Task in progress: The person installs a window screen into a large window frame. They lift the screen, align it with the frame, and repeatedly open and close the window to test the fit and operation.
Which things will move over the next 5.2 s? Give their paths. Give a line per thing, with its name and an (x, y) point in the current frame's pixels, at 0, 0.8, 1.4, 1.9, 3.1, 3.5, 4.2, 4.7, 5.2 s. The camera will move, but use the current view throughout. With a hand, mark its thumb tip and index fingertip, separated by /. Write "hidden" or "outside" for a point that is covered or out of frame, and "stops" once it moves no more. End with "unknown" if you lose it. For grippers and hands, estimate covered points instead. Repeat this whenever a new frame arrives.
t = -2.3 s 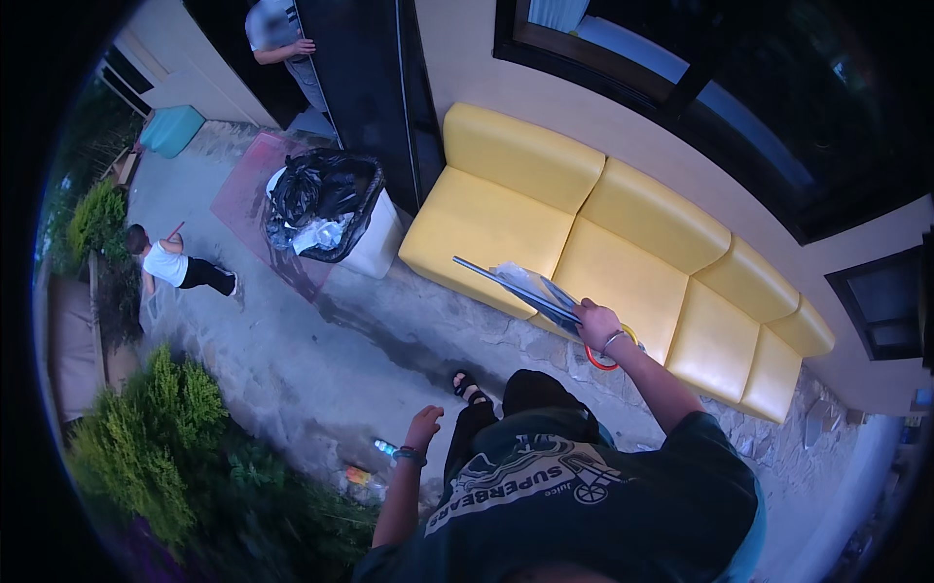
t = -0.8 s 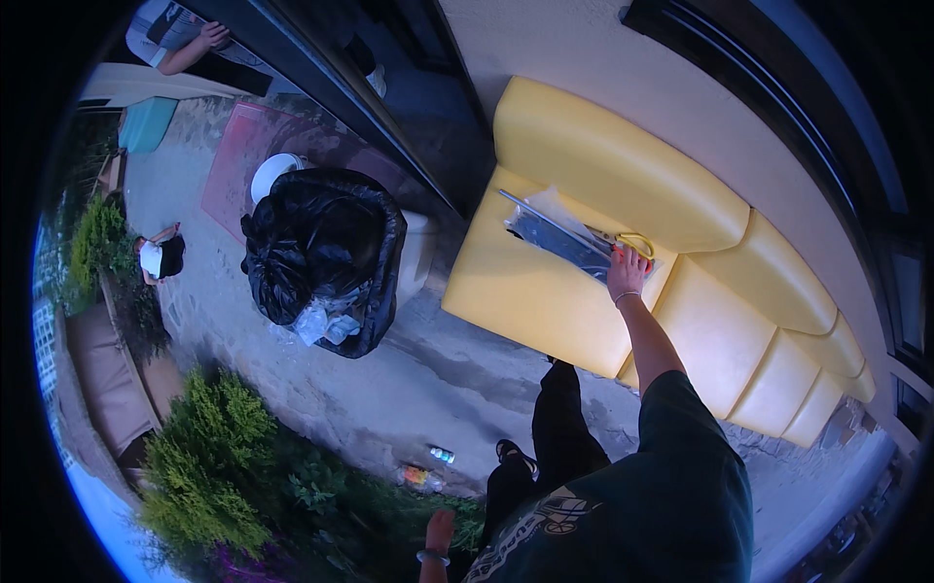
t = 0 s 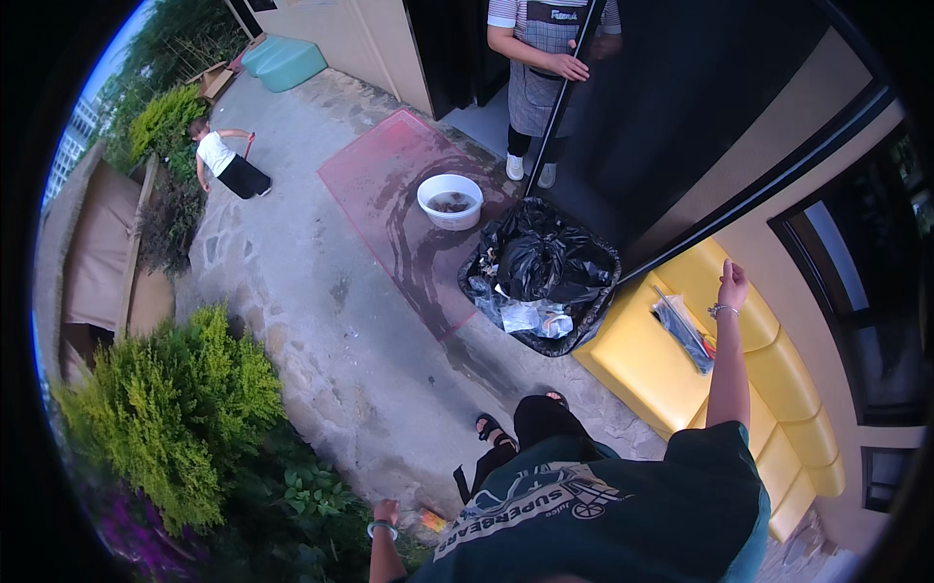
black-framed mesh window screen: (693, 109) (683, 84) (691, 78) (546, 12) outside outside outside outside (688, 1)
left hand: (395, 508)/(397, 506) (311, 349)/(311, 355) (463, 59)/(458, 32) outside (301, 16)/(298, 17) outside outside outside outside
right hand: (728, 259)/(728, 265) (769, 203)/(759, 206) (779, 254)/(772, 249) (753, 130)/(750, 133) outside outside outside (687, 4)/(684, 10) (669, 16)/(676, 24)

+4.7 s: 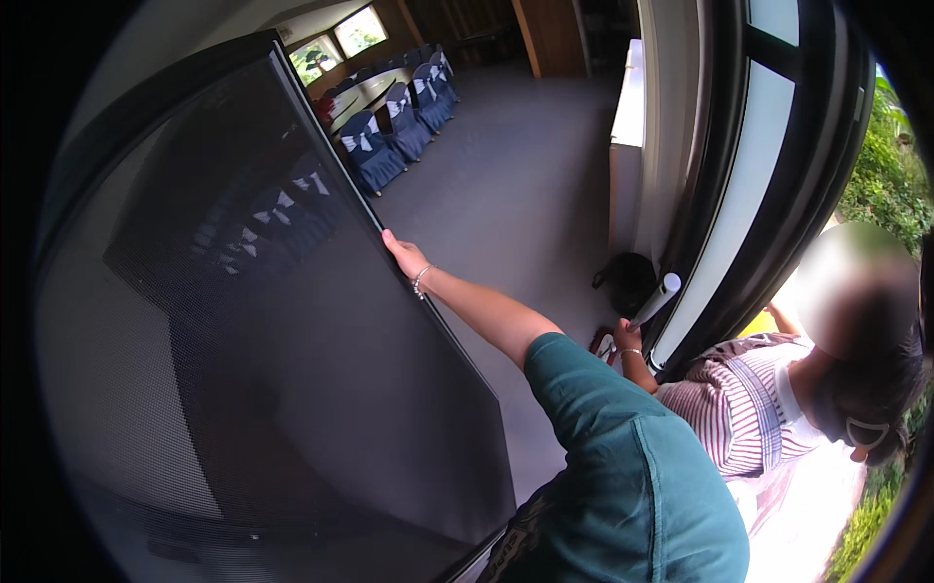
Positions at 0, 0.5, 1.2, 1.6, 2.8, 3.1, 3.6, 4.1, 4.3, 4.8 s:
black-framed mesh window screen: (255, 328) (303, 233) (384, 115) (408, 52) (525, 38) (546, 41) (575, 25) outside outside outside
left hand: outside (272, 303)/(253, 296) (366, 122)/(356, 113) (402, 56)/(394, 49) (492, 91)/(489, 99) (500, 106)/(501, 114) (555, 96)/(562, 105) (550, 15)/(562, 19) (565, 25)/(571, 29) outside/(622, 7)
right hand: (383, 231)/(375, 249) (383, 287)/(388, 277) (384, 231)/(387, 203) (423, 159)/(429, 142) (532, 60)/(537, 62) (537, 42)/(541, 46) (537, 33)/(543, 35) outside outside/(612, 4) outside/(644, 5)

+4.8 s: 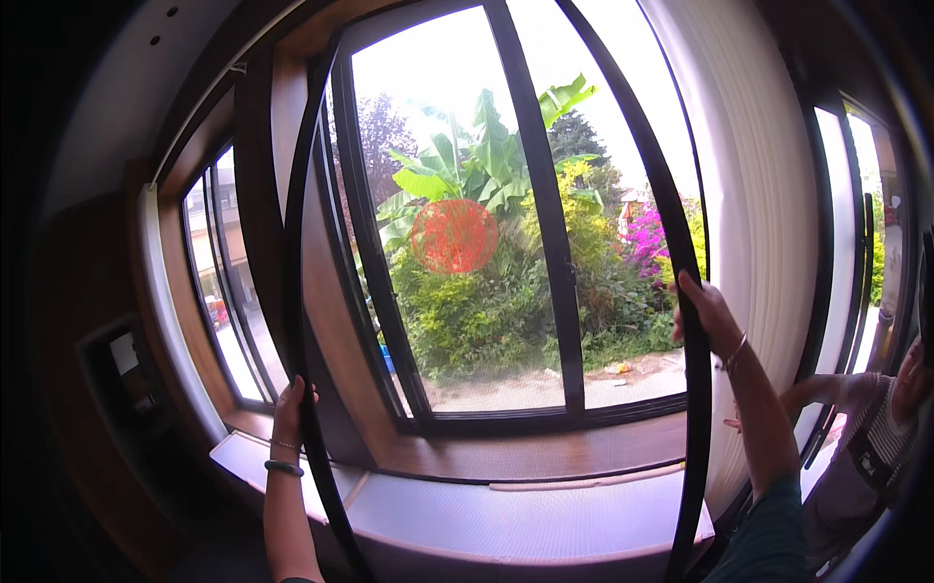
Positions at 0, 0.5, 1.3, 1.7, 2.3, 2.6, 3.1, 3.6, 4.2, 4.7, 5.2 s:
black-framed mesh window screen: (489, 306) (489, 278) (496, 247) (507, 234) (522, 231) (515, 232) (511, 250) (514, 236) (541, 235) (496, 237) (490, 237)
left hand: (294, 379)/(308, 393) (345, 326)/(354, 333) (378, 290)/(385, 293) (383, 292)/(387, 298) (388, 289)/(392, 297) (384, 285)/(388, 290) (379, 282)/(385, 287) (395, 281)/(399, 283) (411, 280)/(416, 281) (362, 302)/(368, 303) (378, 287)/(384, 288)
right hand: (681, 269)/(678, 294) (665, 273)/(673, 296) (655, 222)/(663, 241) (656, 215)/(666, 235) (664, 204)/(675, 225) (658, 205)/(667, 225) (647, 209)/(655, 232) (658, 209)/(666, 227) (675, 206)/(683, 225) (616, 210)/(625, 229) (626, 211)/(633, 229)

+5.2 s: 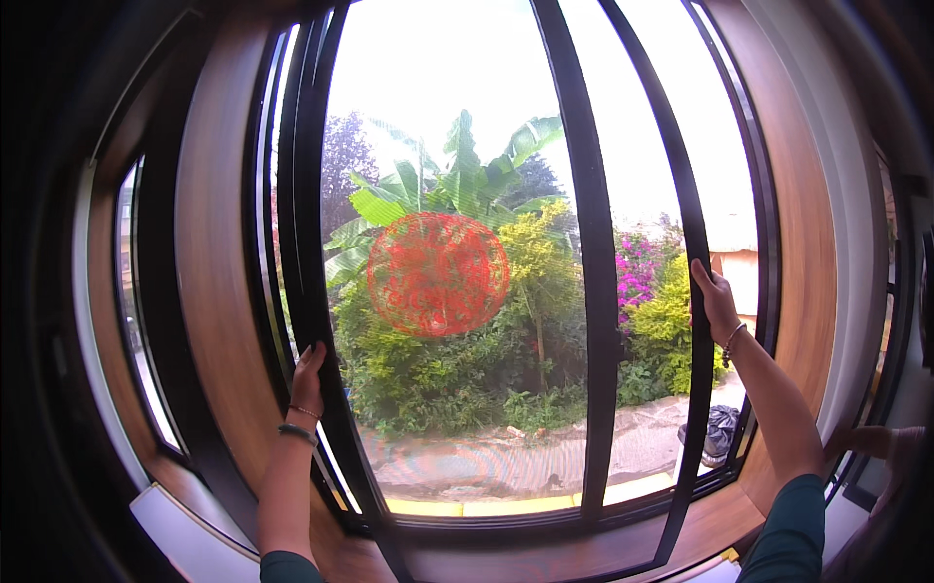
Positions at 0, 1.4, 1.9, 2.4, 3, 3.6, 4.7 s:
black-framed mesh window screen: (504, 284) hidden (493, 438) (514, 424) (494, 236) (493, 229) (492, 237)

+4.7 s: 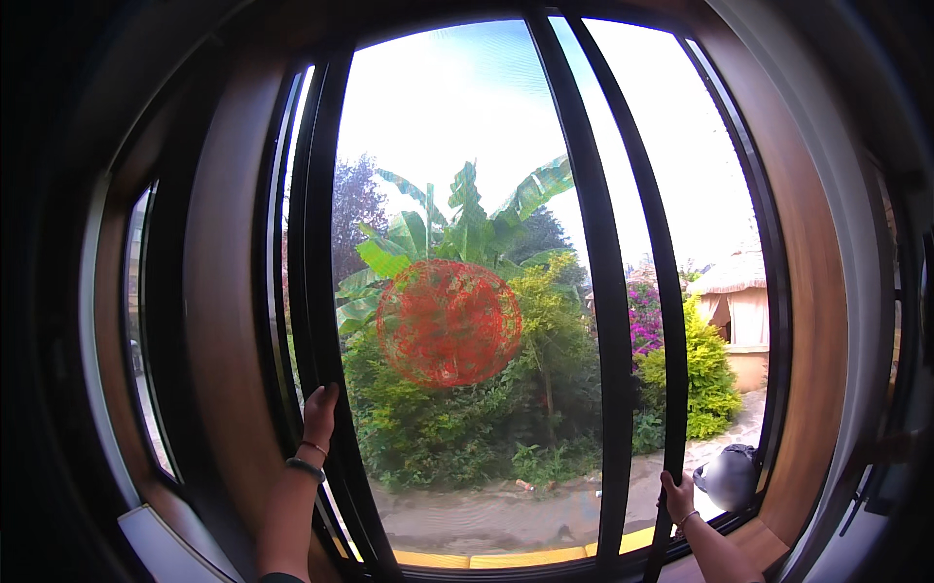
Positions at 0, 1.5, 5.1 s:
black-framed mesh window screen: (496, 291) (490, 290) (493, 368)
left hand: (332, 385)/(332, 401) (302, 379)/(306, 387) (380, 529)/(361, 527)
right hand: (664, 473)/(665, 485) (641, 479)/(645, 489) (680, 494)/(681, 503)

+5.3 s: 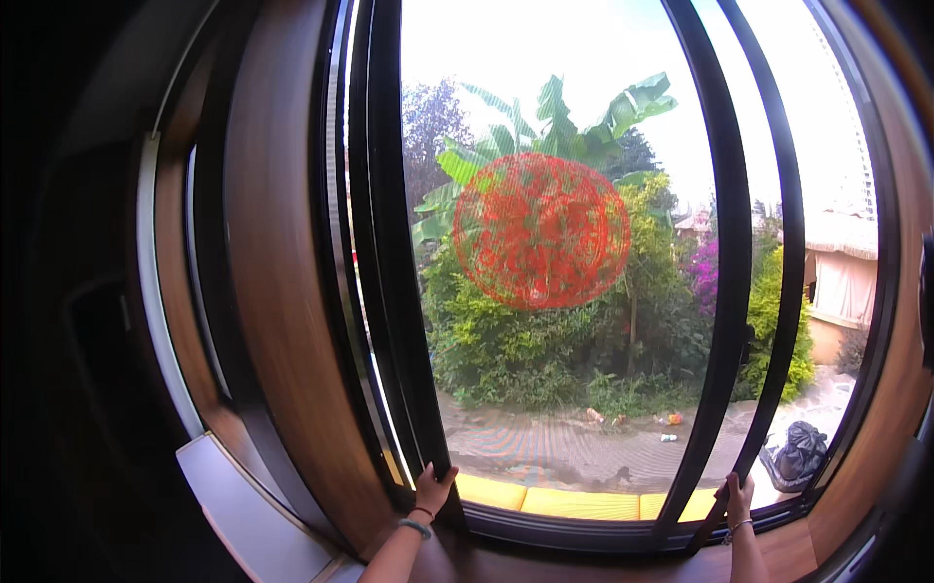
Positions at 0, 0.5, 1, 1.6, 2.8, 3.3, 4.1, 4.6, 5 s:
black-framed mesh window screen: (584, 226) (591, 189) (594, 179) (608, 183) (594, 186) (612, 191) (614, 380) (614, 388) (617, 379)
left hand: (468, 466)/(452, 466) (445, 471)/(432, 468) (424, 483)/(421, 476) (438, 486)/(422, 479) (429, 474)/(418, 469) (450, 471)/(431, 467) (428, 437)/(418, 443) (421, 432)/(410, 437) (409, 429)/(397, 430)
right hand: (743, 471)/(739, 481) (734, 478)/(725, 487) (737, 491)/(727, 499) (751, 491)/(741, 501) (742, 478)/(735, 488) (760, 474)/(750, 485) (755, 435)/(742, 448) (719, 489)/(722, 487) (699, 507)/(715, 505)

